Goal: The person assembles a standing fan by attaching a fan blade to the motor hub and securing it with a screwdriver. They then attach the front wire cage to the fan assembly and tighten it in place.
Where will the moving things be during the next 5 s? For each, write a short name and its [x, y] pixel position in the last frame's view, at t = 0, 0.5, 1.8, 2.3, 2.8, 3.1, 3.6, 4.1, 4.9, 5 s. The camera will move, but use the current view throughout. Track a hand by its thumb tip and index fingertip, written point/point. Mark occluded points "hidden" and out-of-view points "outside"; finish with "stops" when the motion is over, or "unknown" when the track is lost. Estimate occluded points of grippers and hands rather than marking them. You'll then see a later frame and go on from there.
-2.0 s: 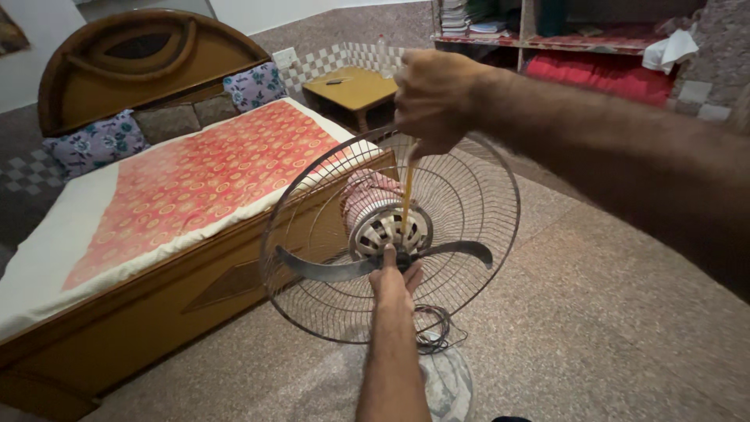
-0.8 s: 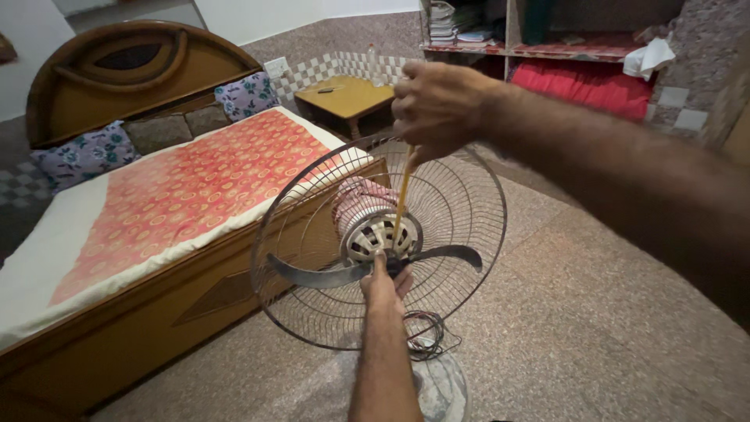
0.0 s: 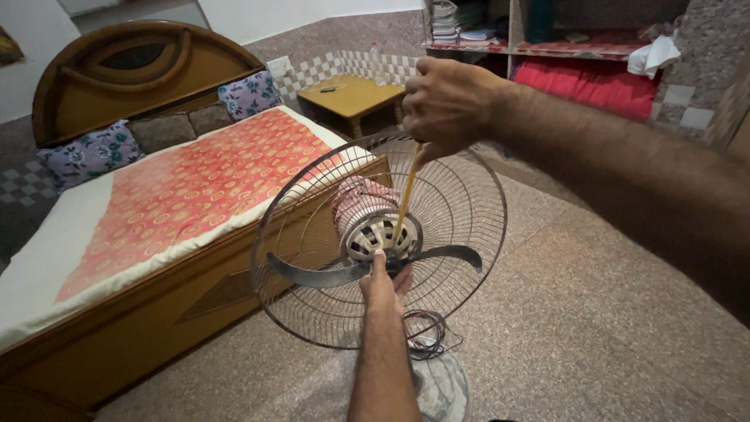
right hand: [421, 171]/[446, 118] [414, 169]/[435, 116] [401, 163]/[423, 115] [409, 162]/[440, 117] [412, 165]/[443, 119] [407, 168]/[435, 126] [421, 166]/[441, 122] [430, 169]/[457, 125] stops

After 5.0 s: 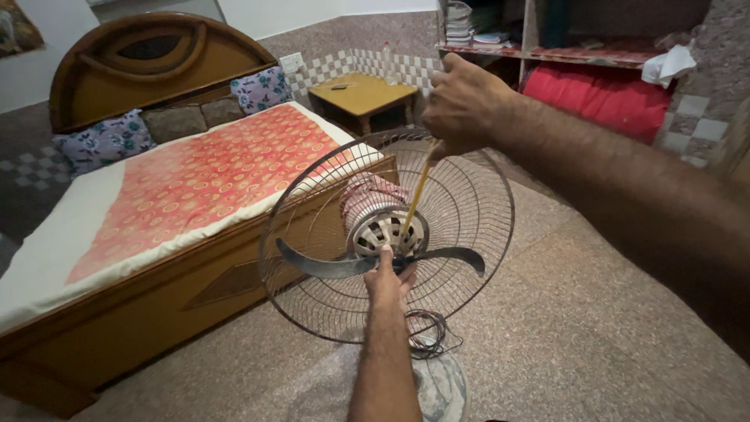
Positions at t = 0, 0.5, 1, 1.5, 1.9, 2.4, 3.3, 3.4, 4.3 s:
long yellow screwdriver: [423, 178] [414, 179] [427, 186] [418, 174] [349, 171] [280, 191] [161, 198] [162, 199] [135, 227]
left hand: [386, 248]/[387, 255] [382, 247]/[384, 256] [383, 248]/[386, 255] [386, 260]/[388, 277] [390, 228]/[368, 210] [329, 250]/[277, 215] [210, 241]/[139, 214] [201, 245]/[128, 220] [141, 274]/[72, 268]
right hand: [439, 169]/[472, 127] [428, 160]/[461, 124] [443, 177]/[483, 138] [440, 178]/[501, 145] [379, 176]/[431, 167] [328, 213]/[340, 206] [215, 240]/[217, 207] [215, 227]/[215, 206] [192, 243]/[186, 233]

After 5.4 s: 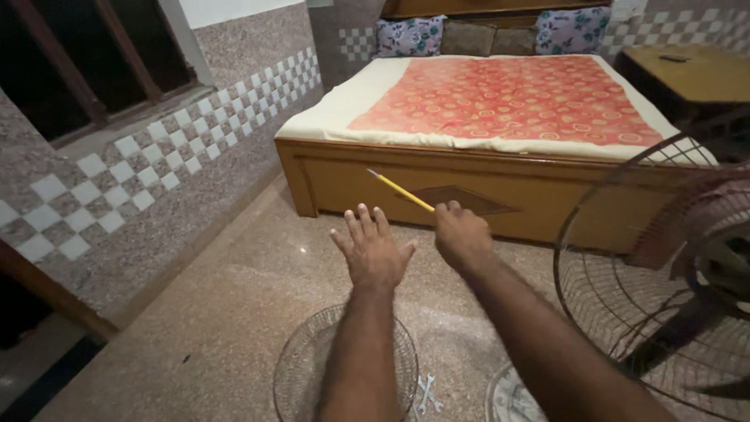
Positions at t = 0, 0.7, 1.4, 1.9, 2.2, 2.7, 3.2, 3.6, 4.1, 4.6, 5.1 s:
long yellow screwdriver: [416, 199] [402, 235] [399, 254] [393, 275] [393, 280] [399, 286] [384, 328] [380, 342] [383, 347] [383, 353] [381, 354]
left hand: [414, 248]/[373, 208] [393, 278]/[363, 240] [397, 292]/[371, 263] [403, 337]/[380, 305] [413, 374]/[392, 336] [408, 414]/[391, 379] [410, 420]/[395, 388] [406, 413]/[390, 383] [407, 401]/[385, 374] [407, 401]/[384, 378] [402, 409]/[395, 395]
right hand: [443, 224]/[441, 219] [426, 255]/[427, 252] [415, 274]/[417, 266] [407, 295]/[409, 288] [409, 302]/[410, 294] [414, 306]/[415, 303] [402, 338]/[403, 334] [398, 355]/[398, 348] [401, 360]/[401, 354] [401, 368]/[400, 357] [398, 368]/[398, 360]

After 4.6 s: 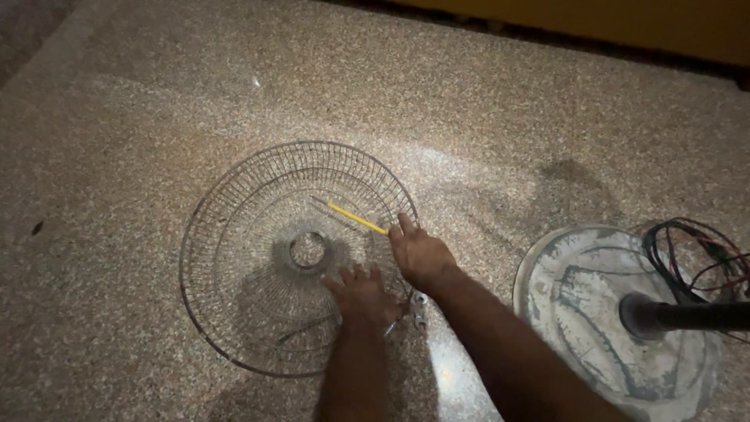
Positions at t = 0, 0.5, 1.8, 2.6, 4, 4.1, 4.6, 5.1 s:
long yellow screwdriver: [368, 224] [365, 226] [461, 97] hidden hidden hidden hidden hidden
round wire front cage with center ring: [306, 252] [303, 253] [382, 288] outside hidden hidden hidden hidden
left hand: [413, 308]/[371, 264] [398, 305]/[385, 280] [456, 176]/[443, 185] unknown
right hand: [403, 250]/[399, 231] [397, 251]/[396, 236] [525, 194]/[512, 172] unknown

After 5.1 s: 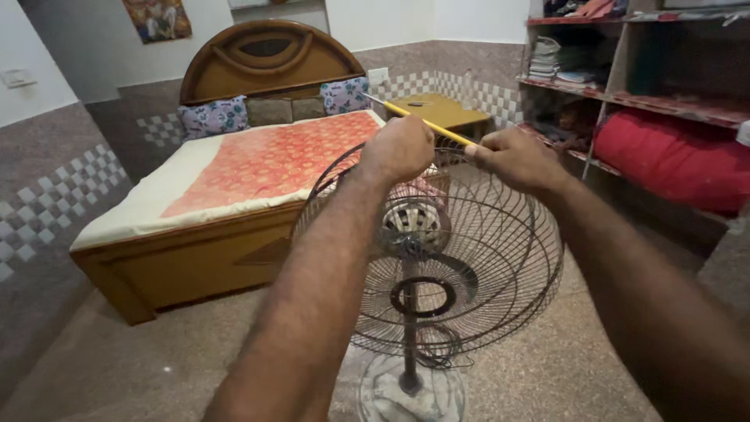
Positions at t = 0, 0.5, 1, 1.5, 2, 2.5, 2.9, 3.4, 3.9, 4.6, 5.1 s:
long yellow screwdriver: [434, 128] [432, 145] [430, 162] [418, 164] [393, 160] [413, 153] [432, 138] [489, 145] [554, 130] [498, 151] [478, 156]
round wire front cage with center ring: [423, 273] [425, 283] [408, 291] [401, 292] [399, 297] [415, 293] [420, 287] [421, 280] [418, 280] [415, 296] [417, 297]
left hand: [423, 144]/[420, 147] [377, 185]/[378, 192] [374, 188]/[367, 195] [379, 185]/[373, 191] [371, 190]/[363, 197] [350, 197]/[345, 205] [362, 180]/[355, 192] [346, 175]/[343, 188] [342, 181]/[337, 192] [341, 197]/[338, 208] [339, 197]/[338, 208]
right hand: [469, 149]/[485, 169] [465, 169]/[478, 187] [458, 182]/[474, 202] [449, 186]/[461, 199] [418, 178]/[431, 197] [441, 175]/[460, 194] [462, 165]/[468, 180] [519, 173]/[521, 183] [540, 158]/[541, 176] [499, 190]/[504, 196] [485, 186]/[493, 195]

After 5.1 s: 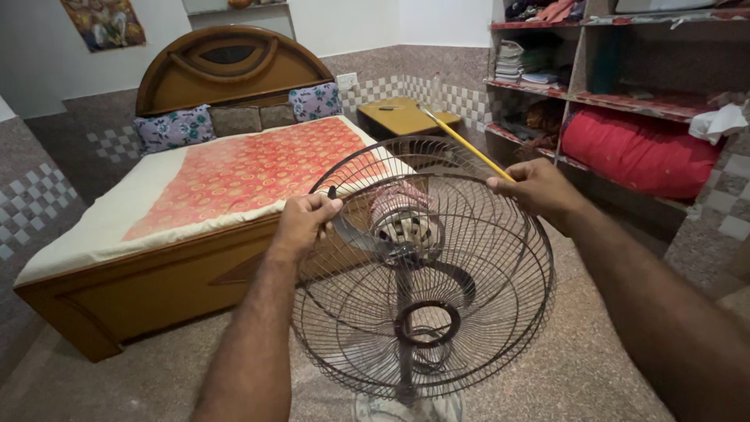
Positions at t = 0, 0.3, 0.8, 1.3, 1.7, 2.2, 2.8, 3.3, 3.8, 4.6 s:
long yellow screwdriver: [479, 155] [477, 146] [476, 145] [480, 133] [477, 134] [474, 131] [467, 115] [479, 74] [486, 27] [486, 44]
round wire front cage with center ring: [425, 300] [424, 292] [427, 289] [429, 285] [431, 288] [429, 282] [438, 260] [454, 158] [468, 104] [396, 124]
left hand: [340, 202]/[339, 213] [337, 204]/[337, 214] [341, 206]/[333, 221] [353, 190]/[340, 210] [364, 181]/[357, 199] [365, 172]/[357, 192] [380, 163]/[371, 184] [389, 89]/[382, 117] [397, 20]/[385, 55] [352, 44]/[347, 75]
right hand: [488, 184]/[495, 193] [484, 178]/[490, 190] [482, 174]/[489, 186] [482, 168]/[489, 179] [480, 169]/[488, 181] [482, 164]/[489, 173] [472, 151]/[476, 156] [492, 97]/[498, 110] [505, 39]/[518, 56] [491, 68]/[502, 81]

